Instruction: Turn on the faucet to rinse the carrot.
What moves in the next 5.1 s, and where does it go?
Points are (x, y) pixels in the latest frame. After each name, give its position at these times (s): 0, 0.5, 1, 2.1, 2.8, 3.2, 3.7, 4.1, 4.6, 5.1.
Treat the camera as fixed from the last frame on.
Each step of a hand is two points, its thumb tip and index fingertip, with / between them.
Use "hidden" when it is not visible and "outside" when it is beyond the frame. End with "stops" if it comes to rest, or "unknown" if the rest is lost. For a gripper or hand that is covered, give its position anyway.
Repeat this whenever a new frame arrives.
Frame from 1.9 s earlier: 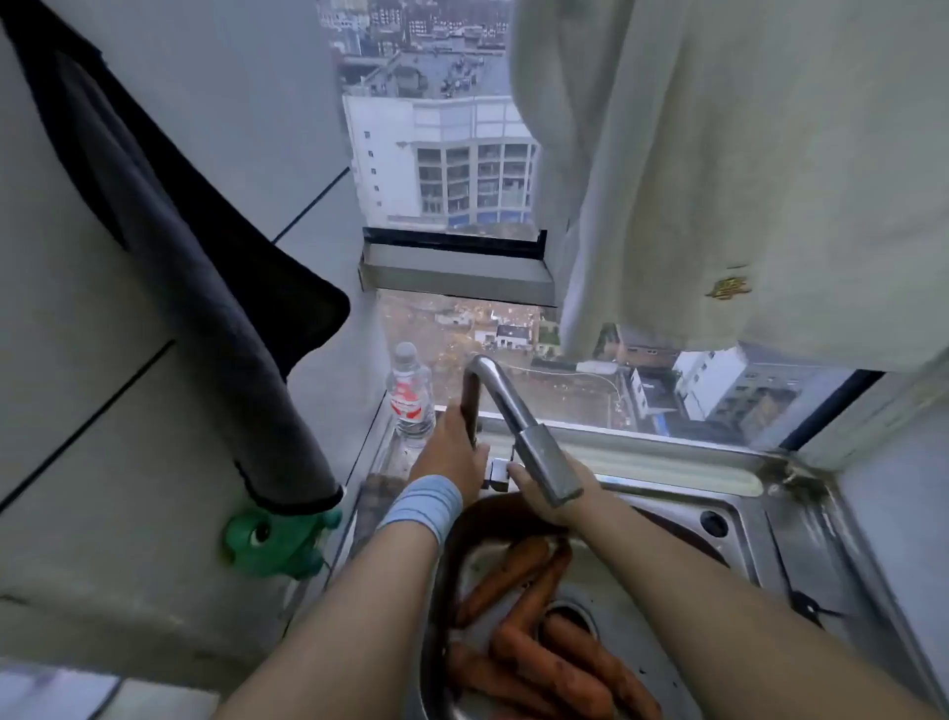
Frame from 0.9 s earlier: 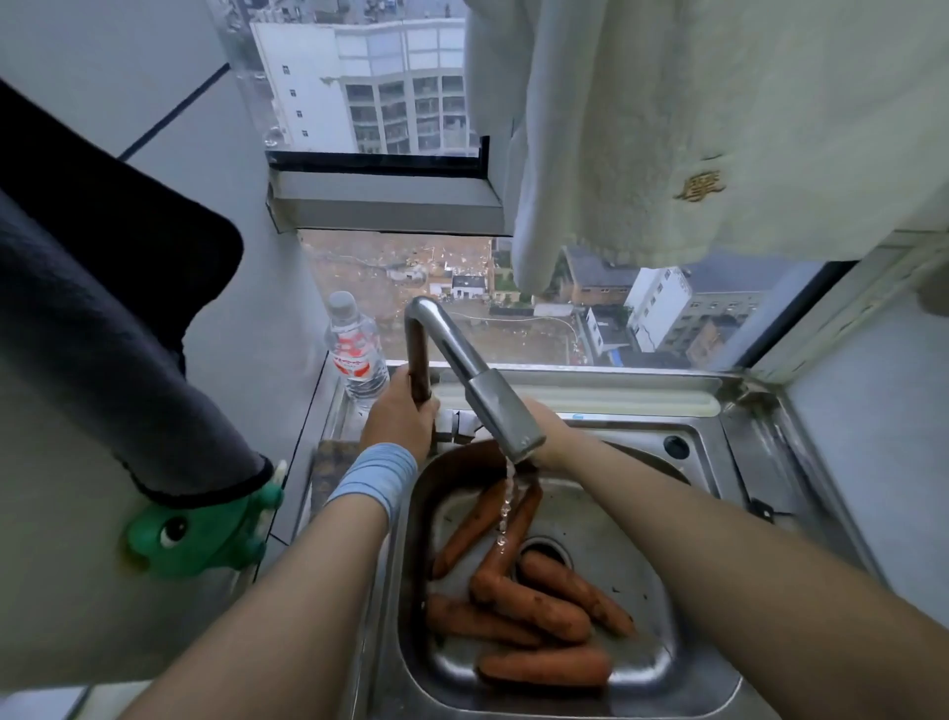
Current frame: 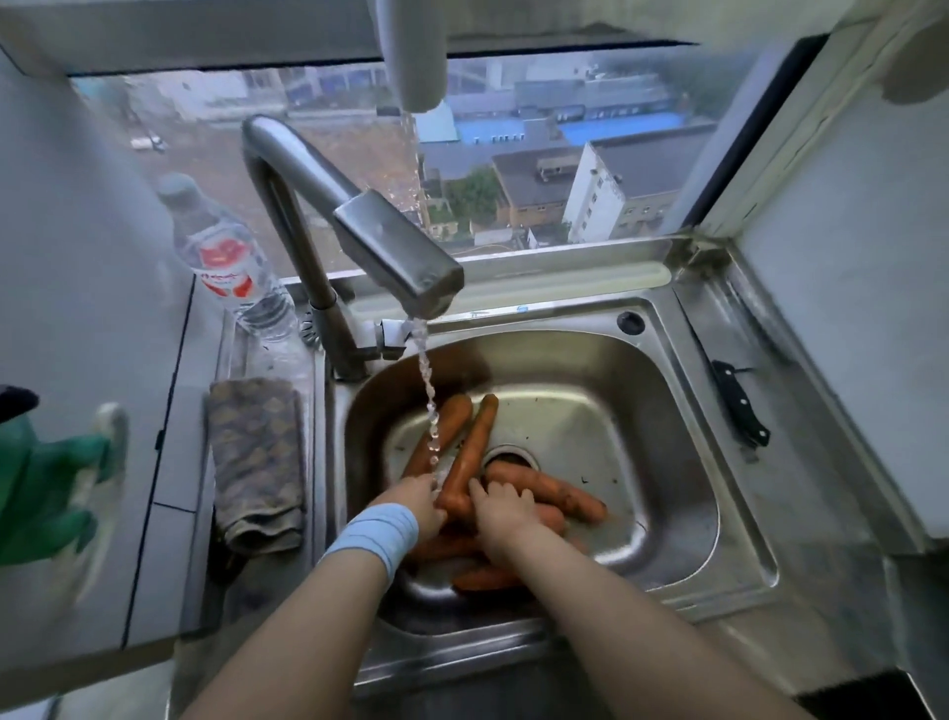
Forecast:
large orange carrot: (501, 512) (467, 472) (416, 450) (449, 415) (446, 398) (428, 387) (444, 412) (444, 408) (453, 411) (472, 418)
left hand: (449, 510)/(437, 493) (452, 483)/(455, 455) (429, 441)/(442, 433) (439, 405)/(454, 403) (409, 368)/(430, 384) (415, 322)/(465, 396) (410, 326)/(437, 334) (398, 327)/(416, 349) (397, 328)/(416, 358) (421, 345)/(416, 359)
right hand: (482, 539)/(476, 478) (444, 441)/(452, 423) (413, 413)/(398, 416) (452, 376)/(437, 422) (408, 369)/(411, 338) (471, 308)/(426, 370) (430, 321)/(412, 350) (391, 410)/(400, 366) (408, 379)/(412, 372) (435, 367)/(426, 381)

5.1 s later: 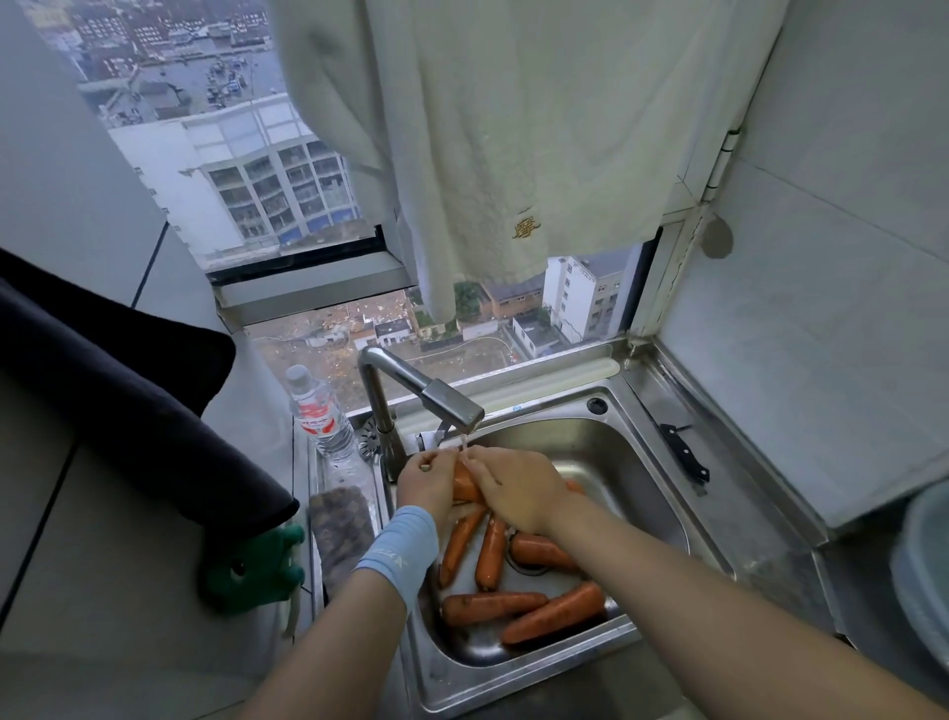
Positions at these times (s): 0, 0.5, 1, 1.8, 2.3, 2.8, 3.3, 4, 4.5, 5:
large orange carrot: (497, 485) (510, 488) (515, 483) (486, 493) (487, 489) (489, 491) (501, 505) (510, 507) (491, 502) (490, 507)
left hand: (459, 446)/(455, 455) (453, 447)/(460, 461) (471, 449)/(478, 451) (445, 443)/(459, 469) (442, 437)/(460, 452) (439, 444)/(464, 452) (442, 431)/(464, 445) (463, 446)/(472, 437) (454, 443)/(454, 429) (450, 433)/(463, 428)
right hand: (470, 457)/(465, 468) (481, 445)/(488, 473) (484, 440)/(484, 454) (463, 459)/(477, 469) (453, 483)/(477, 489) (457, 470)/(476, 488) (448, 461)/(460, 473) (489, 425)/(462, 455) (471, 426)/(453, 474) (463, 428)/(453, 482)

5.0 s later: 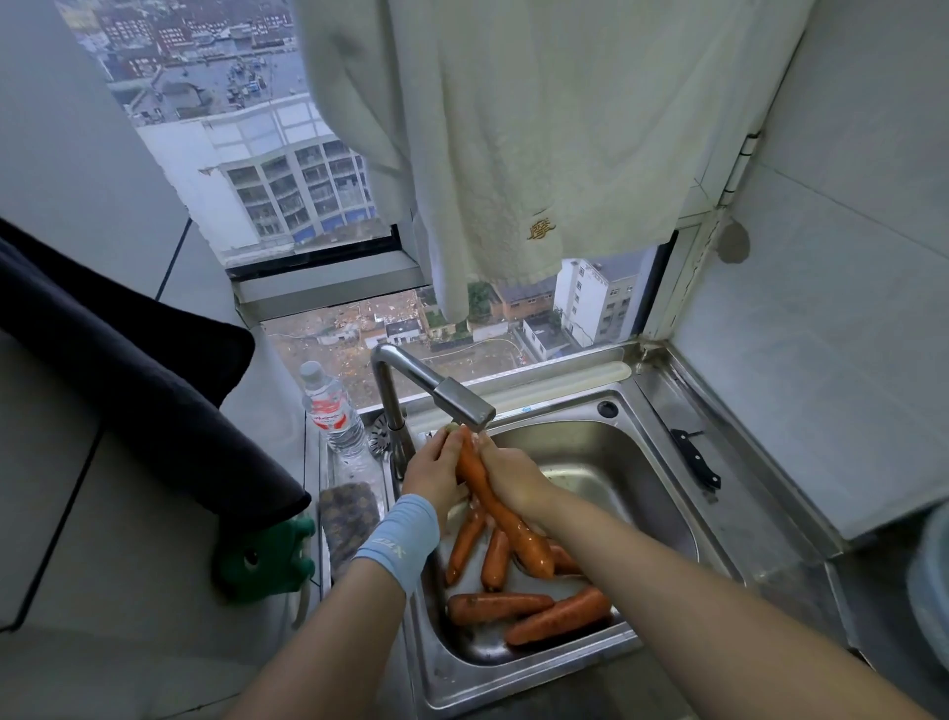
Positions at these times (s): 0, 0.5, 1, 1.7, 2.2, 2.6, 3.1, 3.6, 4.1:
large orange carrot: (498, 506) (500, 507) (499, 504) (497, 496) (492, 492) (486, 490) (482, 483) (483, 486) (503, 499)
left hand: (460, 432)/(473, 427) (462, 434)/(465, 422) (471, 451)/(469, 428) (478, 447)/(459, 435) (476, 452)/(456, 426) (477, 460)/(450, 419) (480, 455)/(459, 415) (478, 470)/(464, 422) (473, 447)/(461, 417)
right hand: (473, 427)/(462, 480) (500, 427)/(478, 467) (499, 424)/(472, 457) (492, 444)/(474, 471) (490, 446)/(477, 476) (489, 441)/(474, 464) (483, 435)/(470, 462) (484, 437)/(474, 462) (493, 424)/(474, 466)

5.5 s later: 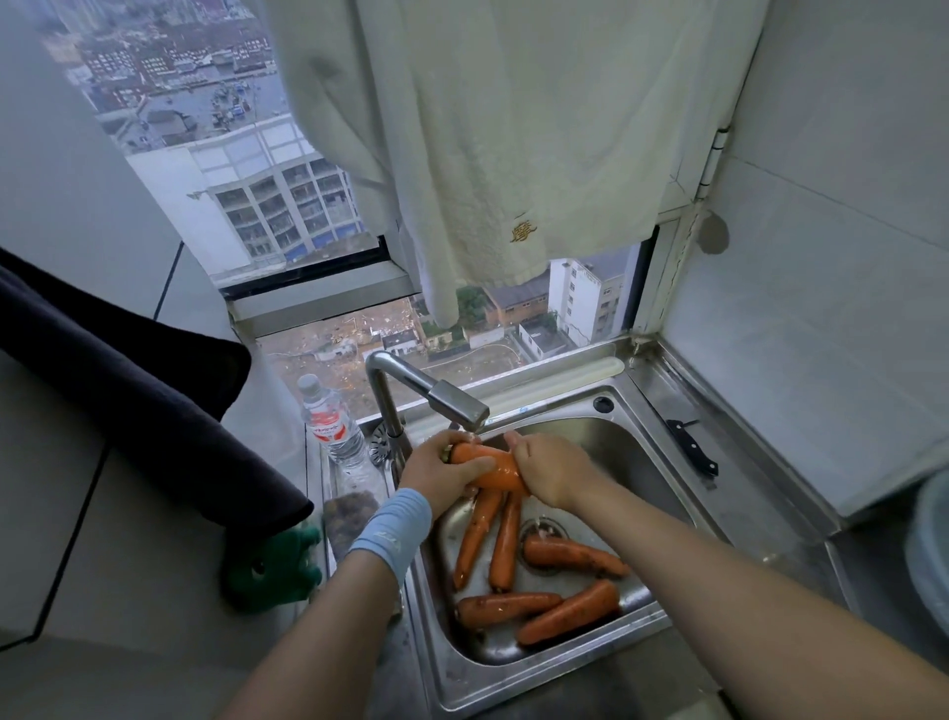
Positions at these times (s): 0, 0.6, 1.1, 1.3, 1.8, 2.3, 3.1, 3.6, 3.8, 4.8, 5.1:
large orange carrot: (509, 472) (500, 477) (493, 469) (484, 470) (491, 461) (479, 458) (472, 493) (472, 500) (476, 504) (482, 500) (488, 496)
left hand: (498, 460)/(480, 440) (457, 446)/(460, 444) (447, 443)/(447, 443) (448, 454)/(438, 455) (489, 494)/(492, 473) (476, 478)/(482, 460) (464, 459)/(476, 492) (469, 473)/(481, 486) (467, 475)/(482, 496) (466, 465)/(484, 474) (480, 460)/(492, 492)
right hand: (508, 429)/(522, 477) (478, 453)/(480, 465) (474, 430)/(479, 452) (495, 439)/(531, 407) (470, 448)/(476, 473) (468, 438)/(465, 452) (468, 445)/(476, 458) (474, 437)/(454, 462) (469, 460)/(457, 464) (474, 454)/(460, 460) (480, 437)/(468, 457)

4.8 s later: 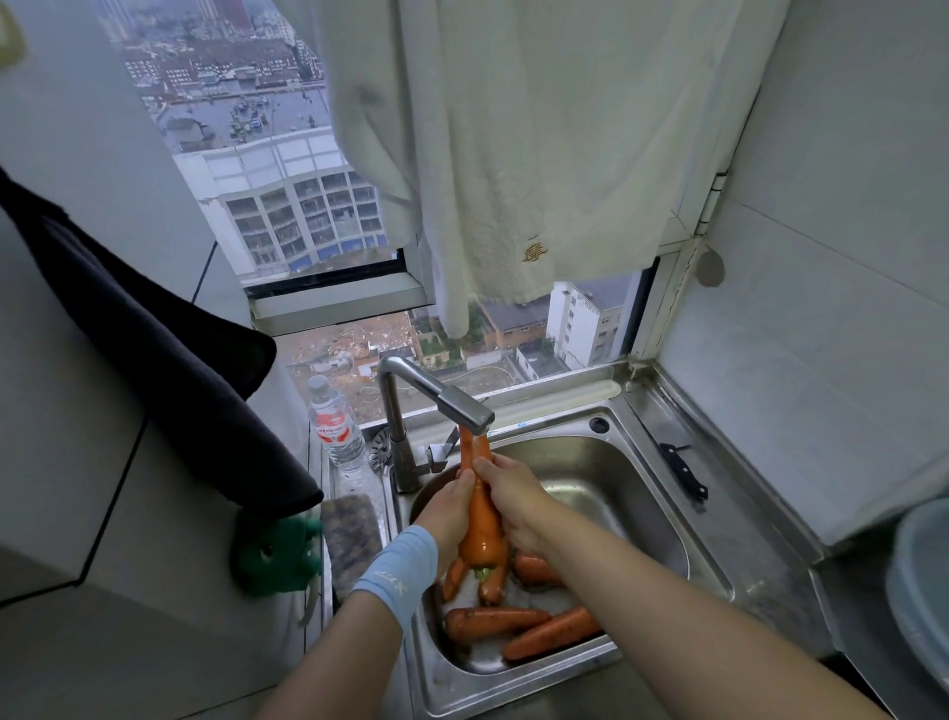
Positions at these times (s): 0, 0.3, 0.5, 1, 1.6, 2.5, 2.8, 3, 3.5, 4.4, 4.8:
large orange carrot: (480, 505) (486, 501) (489, 505) (483, 500) (477, 497) (486, 499) (482, 501) (477, 501) (488, 502) (466, 480) (471, 482)
left hand: (466, 469)/(483, 479) (481, 465)/(490, 497) (481, 487)/(479, 475) (472, 460)/(473, 455) (482, 460)/(477, 451) (460, 452)/(471, 452) (468, 447)/(476, 446) (462, 449)/(469, 443) (475, 445)/(470, 433) (446, 442)/(435, 422) (457, 448)/(438, 423)
right hand: (475, 459)/(461, 464) (482, 443)/(468, 462) (472, 471)/(465, 463) (479, 455)/(463, 450) (486, 444)/(467, 442) (474, 470)/(465, 447) (478, 446)/(454, 455) (464, 464)/(448, 443) (480, 445)/(459, 440) (466, 450)/(444, 438) (480, 454)/(464, 445)

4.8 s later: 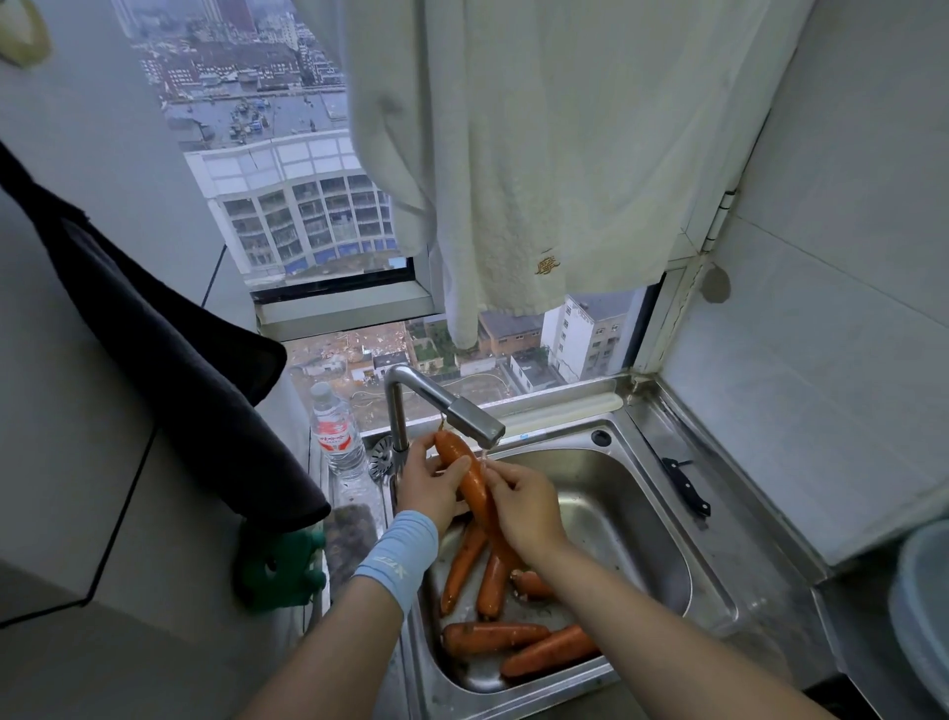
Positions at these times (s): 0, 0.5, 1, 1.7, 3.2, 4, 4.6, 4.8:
large orange carrot: (477, 496) (479, 497) (492, 505) (473, 492) (473, 478) (502, 498) (500, 504) (494, 497)
left hand: (464, 461)/(445, 435) (462, 458)/(446, 433) (473, 464)/(462, 437) (449, 449)/(429, 436) (470, 451)/(466, 448) (463, 428)/(477, 439) (455, 437)/(470, 447) (471, 444)/(470, 441)
right hand: (487, 468)/(471, 459) (487, 465)/(477, 481) (516, 450)/(509, 483) (474, 492)/(466, 479) (482, 455)/(472, 490) (494, 538)/(485, 520) (490, 466)/(474, 490) (499, 455)/(480, 496)

